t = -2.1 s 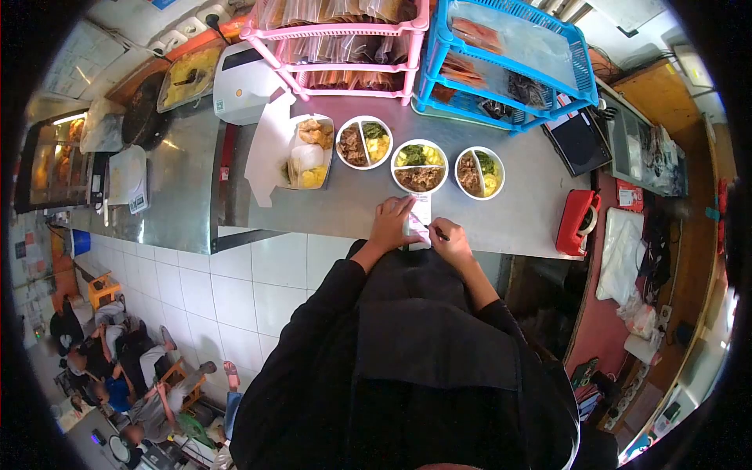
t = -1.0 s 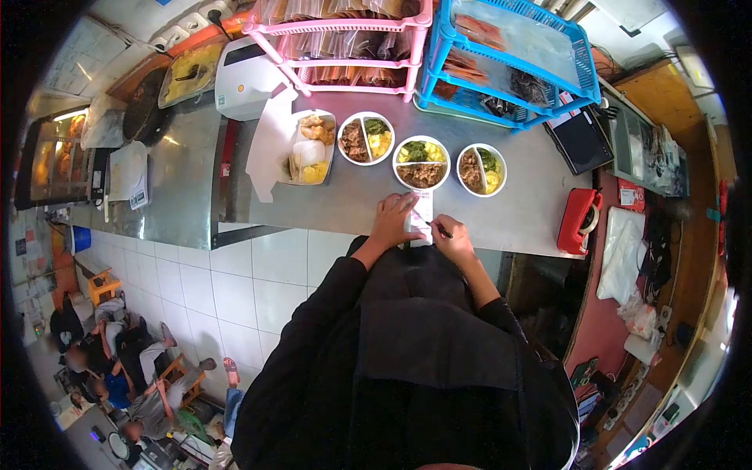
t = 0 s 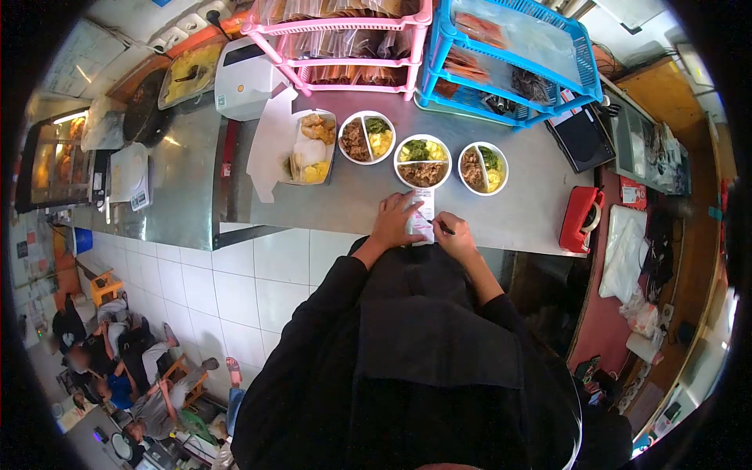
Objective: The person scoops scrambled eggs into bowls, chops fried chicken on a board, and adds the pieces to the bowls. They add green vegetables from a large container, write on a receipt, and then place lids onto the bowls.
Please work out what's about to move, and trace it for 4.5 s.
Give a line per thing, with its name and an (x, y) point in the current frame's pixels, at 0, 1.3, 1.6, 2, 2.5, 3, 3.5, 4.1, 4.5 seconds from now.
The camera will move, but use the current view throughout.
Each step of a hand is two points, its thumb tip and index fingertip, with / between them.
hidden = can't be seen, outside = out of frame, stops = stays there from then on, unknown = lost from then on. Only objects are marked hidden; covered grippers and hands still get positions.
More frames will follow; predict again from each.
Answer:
white paper receipt: (423, 216) (424, 216) (424, 216) (423, 216) (423, 216) (422, 215) (422, 215) (510, 221) (543, 170)
dark pen: (443, 226) (441, 225) (441, 225) (441, 229) (440, 230) (441, 229) (451, 222) (605, 208) hidden
right hand: (436, 223)/(438, 223) (434, 225)/(434, 223) (434, 224)/(433, 222) (436, 228)/(435, 225) (433, 228)/(433, 225) (435, 228)/(434, 226) (439, 218)/(441, 218) (607, 211)/(610, 214) (603, 192)/(603, 187)

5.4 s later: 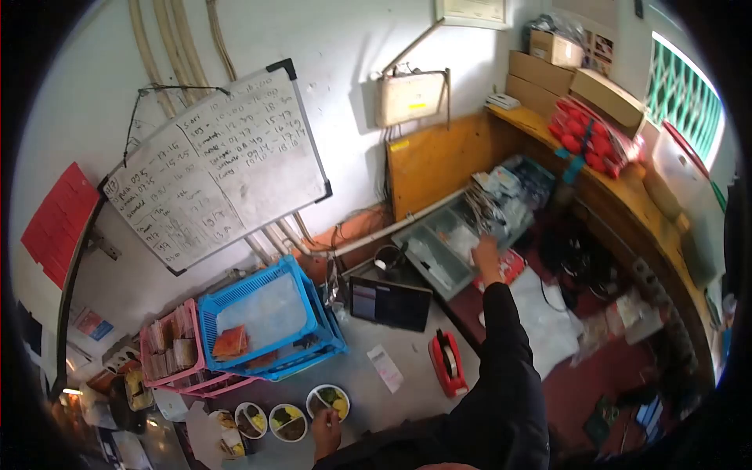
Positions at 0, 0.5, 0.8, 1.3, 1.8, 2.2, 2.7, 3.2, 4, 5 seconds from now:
round white bowl of meat, egg and greens: (328, 403) (328, 403) (328, 403) (328, 403) (347, 405) (352, 402) (351, 404) (359, 404) (422, 425) (442, 421)
clear round plastic lid: hidden (460, 264) (344, 372) (341, 381) (354, 400) (358, 398) (355, 400) (361, 402) (423, 422) (442, 418)
left hand: (335, 413)/(336, 414) (344, 386)/(342, 378) (308, 383)/(320, 372) (325, 431)/(330, 426) (333, 410)/(330, 405) (351, 405)/(336, 389) (347, 402)/(334, 387) (344, 407)/(346, 400) (411, 411)/(419, 410) (431, 409)/(440, 411)
right hand: (474, 247)/(482, 237) (481, 260)/(477, 259) (367, 397)/(351, 384) (337, 372)/(332, 373) (351, 387)/(349, 383) (356, 392)/(353, 378) (353, 390)/(350, 380) (375, 390)/(371, 391) (444, 385)/(447, 388) (442, 447)/(450, 442)

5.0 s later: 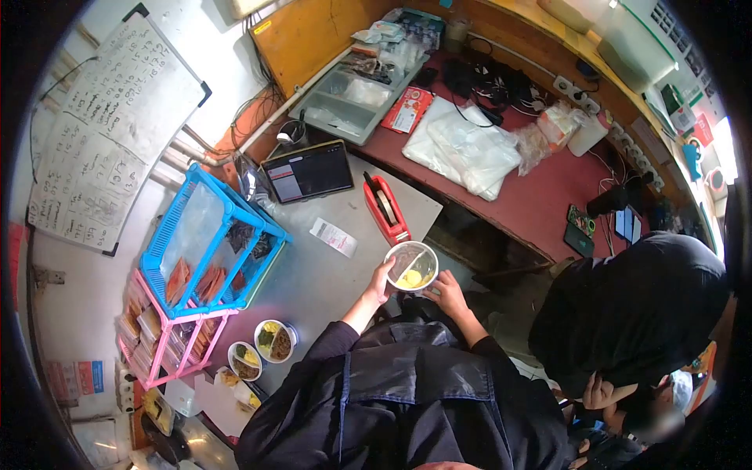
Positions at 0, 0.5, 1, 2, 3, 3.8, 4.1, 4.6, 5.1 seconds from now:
round white bowl of meat, egg and greens: (411, 267) (413, 268) (425, 272) (405, 293) (295, 275) stops
round white bowl of meat, egg and greens: (274, 341) (274, 341) (274, 341) (274, 341) (274, 341) (309, 322) (309, 323) (294, 323) (302, 319)
clear round plastic lid: (411, 266) (413, 267) (425, 271) (405, 292) (295, 274) stops
clear round plastic lid: hidden hidden hidden hidden hidden hidden (345, 89) (291, 322) (298, 319)
left hand: (392, 256)/(404, 257) (395, 260)/(404, 261) (411, 245)/(414, 245) (386, 272)/(390, 273) (279, 366)/(281, 356) (280, 347)/(291, 336) (286, 351)/(293, 345) (268, 348)/(281, 333) (284, 329)/(279, 324)
right hand: (424, 293)/(430, 285) (434, 270)/(431, 268) (433, 280)/(436, 267) (413, 302)/(421, 272) (308, 282)/(317, 268) (356, 84)/(362, 80) (349, 73)/(354, 73) (298, 317)/(284, 326) (324, 342)/(305, 340)

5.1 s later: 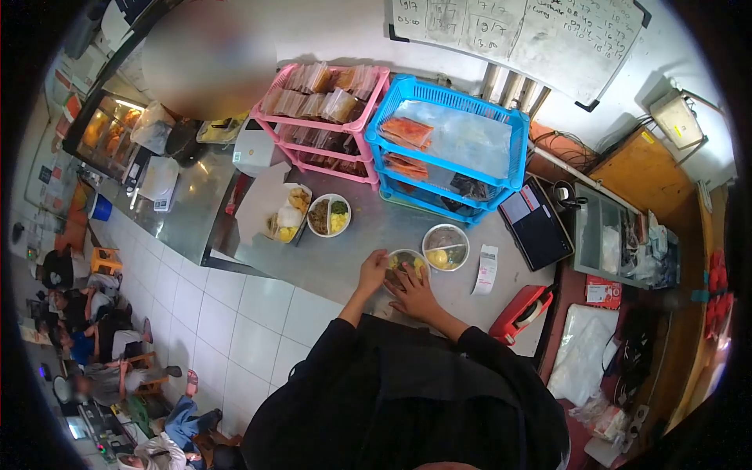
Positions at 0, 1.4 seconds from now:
left hand: (388, 256)/(390, 247) (409, 287)/(400, 254)
right hand: (392, 302)/(388, 284) (412, 267)/(409, 264)

